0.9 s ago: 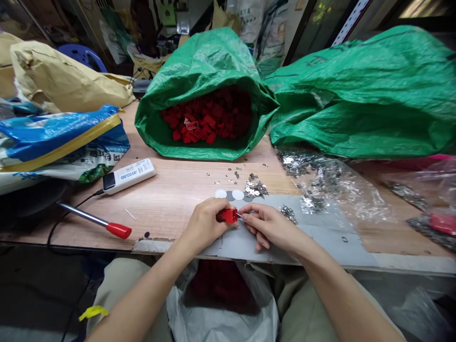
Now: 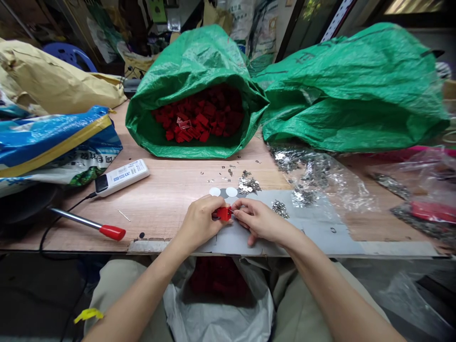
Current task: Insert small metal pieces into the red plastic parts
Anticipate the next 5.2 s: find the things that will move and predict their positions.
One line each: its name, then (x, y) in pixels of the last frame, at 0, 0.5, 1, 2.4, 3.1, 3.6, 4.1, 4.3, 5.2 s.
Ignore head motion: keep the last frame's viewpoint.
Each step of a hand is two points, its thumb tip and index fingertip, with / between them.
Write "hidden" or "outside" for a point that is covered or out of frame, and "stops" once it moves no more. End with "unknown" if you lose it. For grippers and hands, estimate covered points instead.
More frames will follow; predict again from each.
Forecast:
red plastic part: (222, 214) (222, 212) (222, 214) (214, 205) hidden hidden hidden hidden hidden
small screwdriver with yellow collar: (237, 216) (238, 216) (238, 216) (236, 225) (260, 199) (216, 159) (191, 136) (195, 141) (209, 161)
left hand: (230, 219)/(224, 216) (230, 219)/(224, 213) (230, 219)/(225, 214) (212, 194)/(216, 204) (233, 294)/(232, 272) (226, 253)/(238, 237) (214, 196)/(215, 193) (208, 191)/(210, 190) (187, 180)/(188, 172)
right hand: (230, 214)/(230, 213) (232, 210)/(232, 214) (231, 210)/(231, 214) (227, 216)/(214, 206) (252, 180)/(248, 170) (187, 134)/(187, 131) (190, 141)/(192, 137) (182, 138)/(187, 135) (211, 178)/(210, 173)

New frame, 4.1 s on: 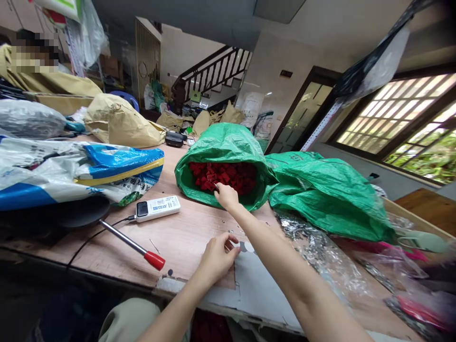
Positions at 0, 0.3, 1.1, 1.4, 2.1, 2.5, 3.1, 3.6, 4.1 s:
red plastic part: hidden hidden (220, 222) (222, 228) (249, 253) (249, 256) (248, 255) (248, 256) (252, 274)
small screwdriver with yellow collar: (217, 188) (221, 193) (233, 215) (239, 224) (274, 249) (270, 265) (268, 255) (264, 266) (305, 266)
left hand: (238, 248)/(238, 245) (233, 242)/(233, 241) (223, 228)/(220, 220) (226, 232)/(221, 225) (255, 264)/(247, 255) (254, 266)/(250, 257) (250, 265)/(251, 255) (248, 263)/(248, 251) (254, 280)/(256, 270)
right hand: (216, 192)/(217, 189) (209, 187)/(212, 186) (234, 229)/(233, 225) (234, 228)/(236, 230) (255, 243)/(255, 242) (254, 248)/(250, 244) (251, 248)/(248, 254) (249, 252)/(249, 257) (292, 265)/(293, 272)

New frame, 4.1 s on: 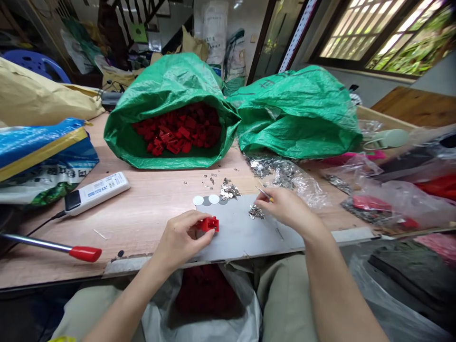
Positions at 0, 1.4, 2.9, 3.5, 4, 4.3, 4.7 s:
red plastic part: (209, 224) (204, 217) stops
small screwdriver with yellow collar: (269, 198) (259, 209) (255, 210) (229, 206) (222, 205) (224, 204) (221, 216)
left hand: (211, 229)/(214, 219) (207, 222)/(208, 208) (208, 223)/(208, 209) (208, 223)/(207, 208) (207, 220)/(202, 214) (207, 221)/(202, 216) (206, 223)/(206, 212)
right hand: (257, 201)/(258, 206) (258, 214)/(260, 219) (260, 217)/(258, 221) (214, 211)/(214, 214) (207, 205)/(208, 203) (207, 203)/(209, 204) (218, 215)/(219, 226)

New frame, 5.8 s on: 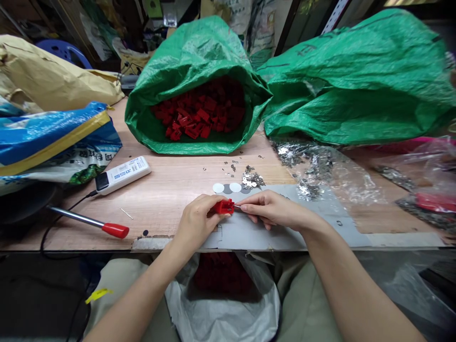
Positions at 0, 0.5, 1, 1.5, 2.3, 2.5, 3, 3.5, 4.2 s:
red plastic part: (224, 207) (225, 207) (224, 206) (225, 206) (226, 209) (226, 209) (225, 207) (225, 207) (206, 194)
left hand: (227, 213)/(228, 202) (228, 213)/(230, 203) (229, 213)/(230, 204) (230, 213)/(231, 205) (230, 213)/(230, 207) (229, 213)/(230, 207) (229, 212)/(229, 207) (230, 210)/(227, 210) (200, 185)/(207, 196)
right hand: (238, 208)/(231, 211) (237, 209)/(231, 213) (236, 208)/(233, 215) (237, 206)/(236, 215) (236, 207)/(236, 213) (234, 207)/(237, 214) (235, 205)/(237, 215) (235, 205)/(234, 209) (228, 205)/(217, 186)

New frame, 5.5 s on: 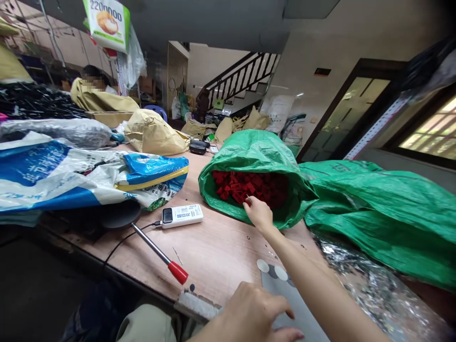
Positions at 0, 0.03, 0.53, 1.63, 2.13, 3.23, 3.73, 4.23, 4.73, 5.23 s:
red plastic part: hidden hidden (255, 244) (269, 287) (275, 296) (277, 297) (281, 299) (274, 302) stops
small screwdriver with yellow collar: (249, 199) (248, 196) hidden (296, 254) (307, 304) (307, 306) (316, 313) (343, 323) (306, 308) (301, 307)
left hand: outside/(293, 318) (298, 336)/(291, 313) (264, 264)/(247, 233) (276, 301)/(276, 289) (282, 304)/(282, 295) (279, 300)/(284, 288) (287, 312)/(278, 292) (280, 314)/(279, 302) (279, 315)/(278, 303) (276, 313)/(282, 305)
right hand: (246, 205)/(247, 204) (244, 203)/(244, 201) (259, 245)/(265, 253) (283, 251)/(279, 252) (288, 295)/(279, 277) (288, 290)/(288, 303) (299, 306)/(292, 308) (338, 329)/(332, 329) (288, 301)/(287, 309) (283, 302)/(286, 315)

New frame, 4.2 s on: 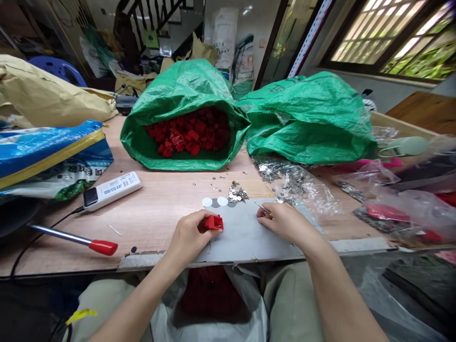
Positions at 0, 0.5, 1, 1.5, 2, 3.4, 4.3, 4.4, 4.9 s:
small screwdriver with yellow collar: (268, 213) (238, 216) (235, 217) (236, 218) (236, 218) (231, 225) stops
right hand: (264, 218)/(261, 220) (224, 217)/(226, 223) (222, 220)/(226, 227) (223, 221)/(228, 229) (224, 222)/(228, 228) (227, 223)/(229, 233) (225, 223)/(233, 233) (225, 223)/(231, 235) (225, 221)/(228, 233)

